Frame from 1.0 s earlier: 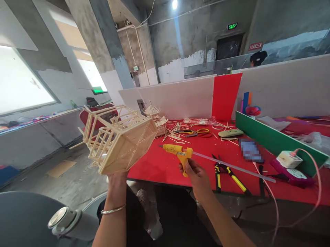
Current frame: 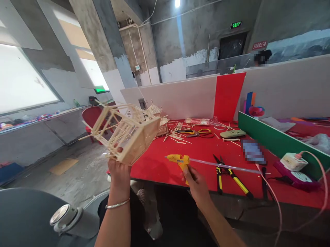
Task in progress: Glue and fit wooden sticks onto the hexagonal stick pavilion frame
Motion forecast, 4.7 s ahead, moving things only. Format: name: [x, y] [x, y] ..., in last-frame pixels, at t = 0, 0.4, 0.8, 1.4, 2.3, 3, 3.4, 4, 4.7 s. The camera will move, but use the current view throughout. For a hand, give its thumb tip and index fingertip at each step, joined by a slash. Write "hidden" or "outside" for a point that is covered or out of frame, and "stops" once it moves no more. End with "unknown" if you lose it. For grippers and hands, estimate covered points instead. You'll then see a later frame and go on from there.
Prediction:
hexagonal stick pavilion frame: hidden [140, 143] [148, 150] [148, 152] [165, 151] [167, 150] [166, 150] [172, 150] [170, 152]
yellow hot glue gun: [180, 162] [196, 161] [186, 163] [183, 151] [156, 132] [157, 130] [159, 123] [161, 176] [162, 177]
right hand: [184, 169]/[181, 168] [198, 170]/[199, 166] [189, 174]/[191, 168] [184, 163]/[186, 160] [160, 129]/[165, 133] [161, 128]/[164, 132] [165, 127]/[166, 124] [173, 181]/[165, 171] [176, 182]/[167, 174]

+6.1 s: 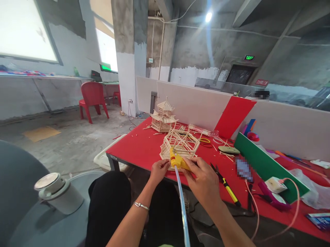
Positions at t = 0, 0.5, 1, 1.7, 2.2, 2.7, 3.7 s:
yellow hot glue gun: [176, 161] [182, 169] [209, 157] [219, 154] [209, 170] [190, 167] [225, 158]
left hand: [171, 163]/[171, 165] [172, 163]/[171, 163] [173, 163]/[173, 160] [175, 163]/[173, 159] [170, 157]/[168, 155] [169, 158]/[168, 156] [162, 148]/[163, 147]
right hand: [185, 166]/[183, 157] [190, 177]/[187, 166] [212, 165]/[211, 161] [224, 162]/[222, 159] [216, 177]/[214, 174] [193, 175]/[194, 168] [220, 161]/[219, 164]

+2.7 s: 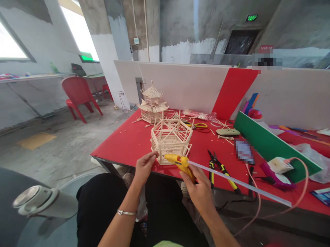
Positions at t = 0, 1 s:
yellow hot glue gun: [179, 163] [219, 148]
left hand: [156, 156]/[157, 152] [148, 145]/[150, 143]
right hand: [183, 173]/[185, 163] [214, 153]/[213, 155]

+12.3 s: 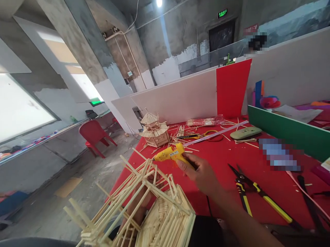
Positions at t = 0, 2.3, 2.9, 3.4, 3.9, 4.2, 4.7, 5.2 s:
hexagonal stick pavilion frame: hidden [156, 176] [152, 173] stops
yellow hot glue gun: [173, 154] [201, 168] stops
right hand: [179, 161]/[177, 162] [175, 201]/[175, 185] [175, 202]/[175, 177] [173, 196]/[172, 174] [171, 197]/[171, 176] [172, 199]/[172, 177] [174, 205]/[172, 184] [174, 204]/[172, 185]

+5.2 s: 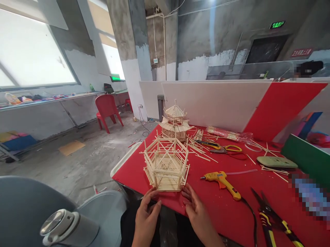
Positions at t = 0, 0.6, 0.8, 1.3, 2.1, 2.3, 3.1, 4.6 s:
hexagonal stick pavilion frame: [167, 165] [166, 165] [165, 163] [165, 162] [168, 158] [167, 157] [162, 162] [169, 159]
left hand: [162, 201]/[160, 193] [160, 198]/[159, 192] [161, 198]/[160, 193] [161, 196]/[161, 193] [181, 168]/[178, 163] [183, 170]/[178, 163] [163, 171]/[160, 163] [202, 176]/[209, 171]
right hand: [185, 204]/[185, 185] [184, 203]/[183, 183] [183, 202]/[182, 183] [180, 205]/[177, 184] [213, 155]/[213, 153] [207, 155]/[207, 151] [203, 147]/[200, 147] [208, 152]/[210, 148]

